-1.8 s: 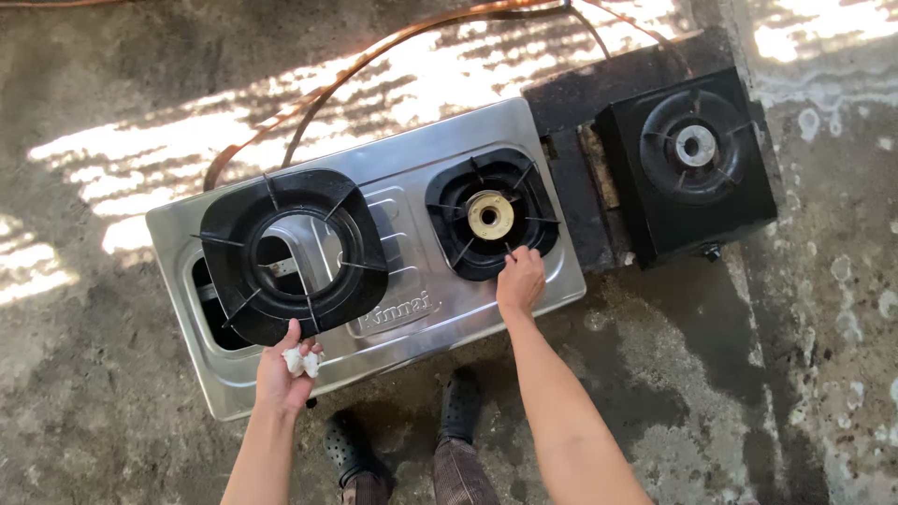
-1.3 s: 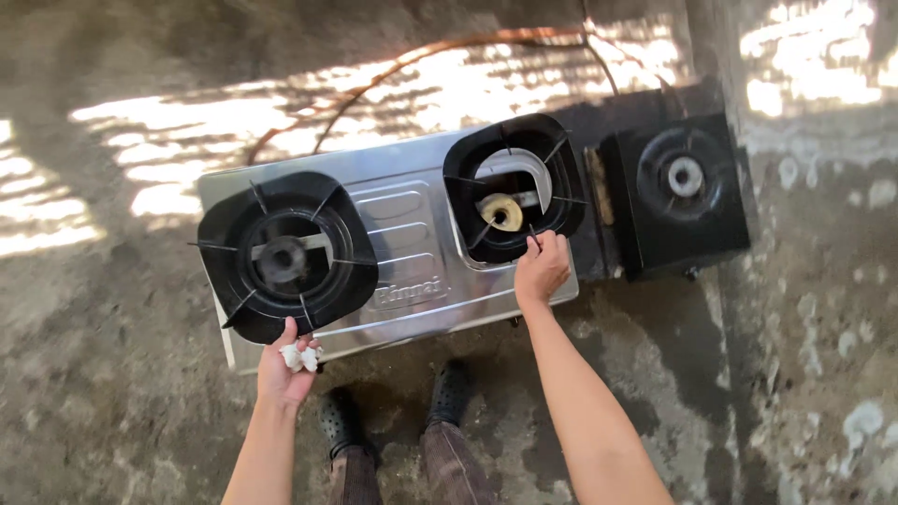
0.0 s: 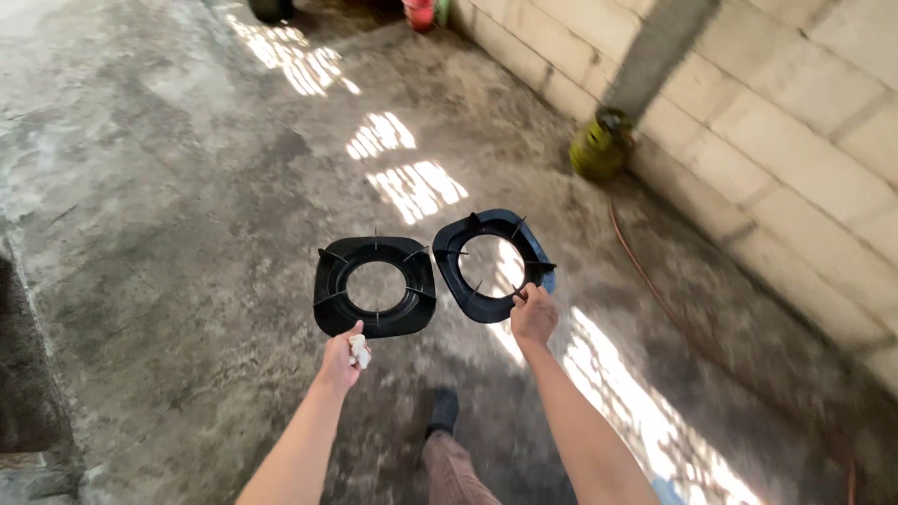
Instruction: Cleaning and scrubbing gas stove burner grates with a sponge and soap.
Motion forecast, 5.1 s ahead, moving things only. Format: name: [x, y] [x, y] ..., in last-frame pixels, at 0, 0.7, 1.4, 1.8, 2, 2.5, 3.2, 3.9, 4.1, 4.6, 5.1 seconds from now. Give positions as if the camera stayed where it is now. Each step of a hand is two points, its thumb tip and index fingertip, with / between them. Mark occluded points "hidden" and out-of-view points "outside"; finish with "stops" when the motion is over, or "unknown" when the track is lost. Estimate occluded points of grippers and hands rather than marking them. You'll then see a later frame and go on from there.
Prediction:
black burner grate: [375, 286] [357, 122] [352, 49] outside outside outside outside outside [380, 23] [382, 65] [381, 73]
black burner grate: [492, 265] [477, 95] outside outside outside outside outside outside [420, 10] [416, 52] [413, 57]
small white cleaning wad: [359, 351] [341, 174] [343, 90] [341, 31] [354, 15] outside outside [378, 21] [382, 47] [387, 86] [390, 94]
left hand: [359, 320]/[356, 334] [340, 147]/[337, 159] [342, 69]/[340, 76] [339, 12]/[339, 21] outside/[353, 3] outside outside [374, 15]/[376, 17] [379, 42]/[380, 42] [383, 80]/[384, 82] [384, 88]/[387, 89]
right hand: [516, 296]/[522, 298] [495, 131]/[499, 129] outside outside outside outside outside outside [429, 16]/[432, 16] [427, 60]/[428, 60] [423, 67]/[424, 67]

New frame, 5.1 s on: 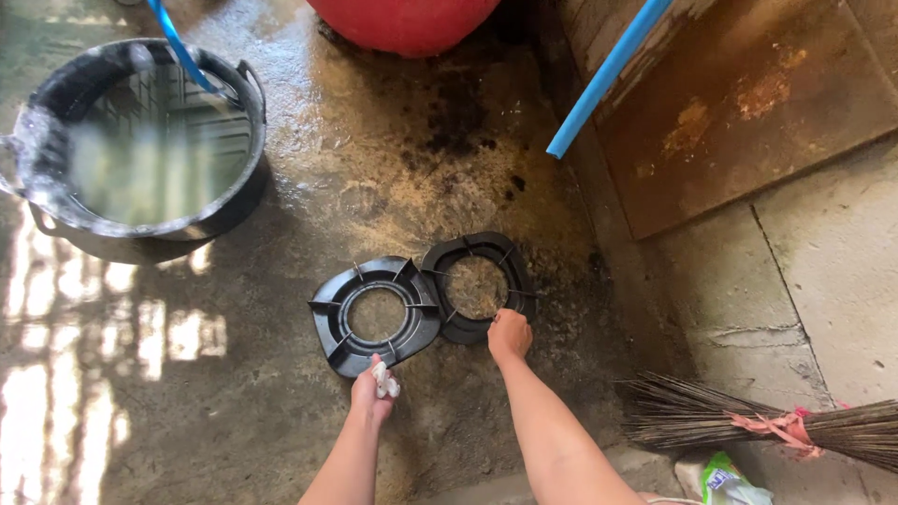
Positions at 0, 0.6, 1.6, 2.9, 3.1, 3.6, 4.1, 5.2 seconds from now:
black burner grate: [375, 316] [371, 325] [365, 324] [365, 324] [365, 324] [365, 324] [365, 324] [358, 338]
black burner grate: [476, 286] [479, 294] [480, 308] [480, 308] [480, 308] [480, 308] [480, 308] [468, 309]
small white cleaning wad: [384, 380] [386, 387] [490, 272] [476, 256] [484, 227] [479, 247] hidden hidden
left hand: [374, 350]/[381, 362] [376, 361]/[378, 373] [481, 239]/[489, 246] [466, 226]/[478, 227] [477, 206]/[487, 210] [462, 220]/[470, 227] [459, 246]/[469, 250] [417, 343]/[396, 331]
right hand: [495, 321]/[499, 324] [494, 313]/[503, 319] outside [488, 229]/[477, 228] [496, 194]/[500, 212] [480, 226]/[487, 230] [465, 225]/[458, 242] [431, 298]/[431, 295]

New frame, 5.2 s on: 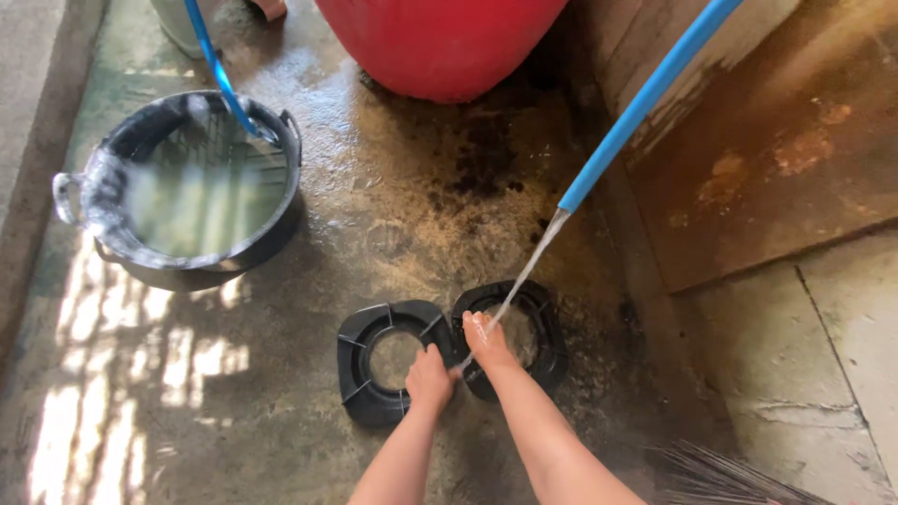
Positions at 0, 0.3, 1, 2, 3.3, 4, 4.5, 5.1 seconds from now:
black burner grate: [511, 338] [511, 338] [528, 371] [524, 333] [490, 333] [469, 309] [506, 333] [488, 343]
left hand: [457, 371]/[435, 357] [442, 381]/[442, 374] [494, 319]/[482, 325] [477, 294]/[479, 306] [433, 315]/[457, 336] [393, 308]/[422, 317] [423, 310]/[446, 322] [407, 312]/[429, 333]
right hand: [472, 324]/[471, 321] [477, 319]/[477, 315] [498, 294]/[498, 289] [477, 275]/[490, 281] [495, 276]/[513, 260] [531, 299]/[535, 272] [515, 269]/[507, 237] [498, 289]/[490, 264]

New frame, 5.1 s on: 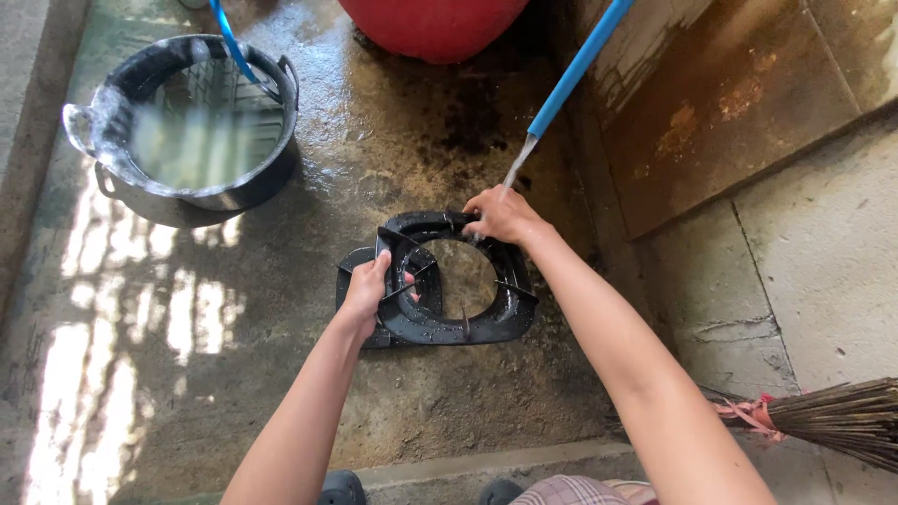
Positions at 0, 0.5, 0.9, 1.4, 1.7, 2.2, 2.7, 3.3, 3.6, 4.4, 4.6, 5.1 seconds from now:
black burner grate: [456, 278] [458, 282] [462, 273] [490, 238] [520, 237] [526, 238] [524, 232] [477, 205] [469, 194] [450, 219] [441, 218] [425, 210]
left hand: [385, 249]/[404, 271] [386, 253]/[405, 271] [391, 244]/[411, 268] [417, 221]/[440, 238] [448, 222]/[468, 236] [456, 225]/[474, 233] [452, 216]/[469, 232] [422, 202]/[444, 214] [419, 204]/[434, 211] [406, 212]/[423, 231] [396, 211]/[414, 231] [386, 208]/[401, 230]
right hand: [468, 232]/[462, 210] [464, 238]/[481, 218] [479, 220]/[478, 205] [442, 250]/[445, 223] [462, 253]/[459, 241] [476, 234]/[473, 235] [479, 227]/[468, 219] [469, 274]/[470, 248] [484, 277]/[464, 242] [526, 273]/[494, 238] [517, 275]/[491, 235] [503, 268]/[470, 227]

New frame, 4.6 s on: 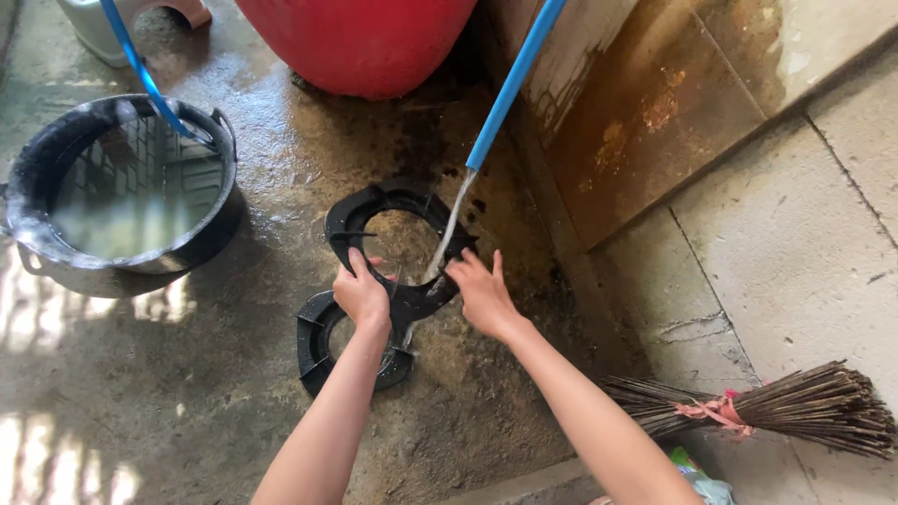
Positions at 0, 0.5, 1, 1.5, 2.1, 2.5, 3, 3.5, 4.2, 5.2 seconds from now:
black burner grate: [400, 248] [383, 242] [383, 238] [383, 250] [411, 277] [408, 272] [416, 290] [396, 285] [499, 222] [465, 268]
left hand: [353, 248]/[375, 264] [341, 246]/[361, 266] [340, 234]/[355, 251] [333, 233]/[349, 255] [354, 248]/[365, 270] [352, 249]/[367, 273] [368, 250]/[376, 279] [334, 282]/[341, 303] [424, 272]/[434, 276] [419, 237]/[420, 244]
right hand: [481, 294]/[451, 259] [467, 289]/[430, 253] [439, 303]/[408, 265] [466, 295]/[431, 268] [441, 251]/[468, 255] [443, 239]/[452, 215] [449, 242]/[444, 221] [416, 243]/[405, 230] [477, 261]/[448, 235] [435, 233]/[426, 208]

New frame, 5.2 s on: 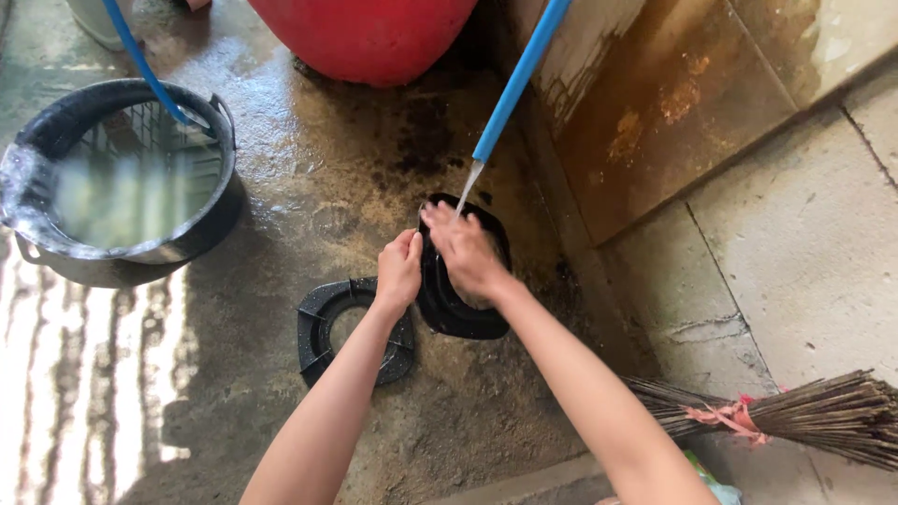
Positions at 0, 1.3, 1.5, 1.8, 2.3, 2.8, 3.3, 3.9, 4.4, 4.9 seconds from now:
black burner grate: [354, 334] [354, 334] [354, 334] [354, 334] [363, 326] [359, 316] [346, 299] [462, 250] [491, 256] [492, 258]
black burner grate: [464, 267] [470, 333] [467, 332] stops
small white cleaning wad: hidden [452, 279] [443, 301] [404, 339] [321, 424] [333, 388] [313, 351] [410, 307] [431, 307] [417, 311]
left hand: [419, 233]/[419, 240] [442, 250]/[444, 251] [446, 250]/[446, 268] [410, 293]/[410, 298] [313, 375]/[290, 390] [326, 348]/[320, 362] [312, 319]/[305, 315] [422, 275]/[409, 260] [443, 267]/[437, 260] [439, 268]/[423, 255]
right hand: [435, 230]/[425, 204] [521, 316]/[515, 311] [517, 316]/[523, 308] [509, 312]/[517, 304] [419, 264]/[419, 277] [434, 250]/[432, 258] [415, 253]/[406, 245] [506, 258]/[493, 255] [529, 274]/[517, 270] [532, 278]/[521, 272]

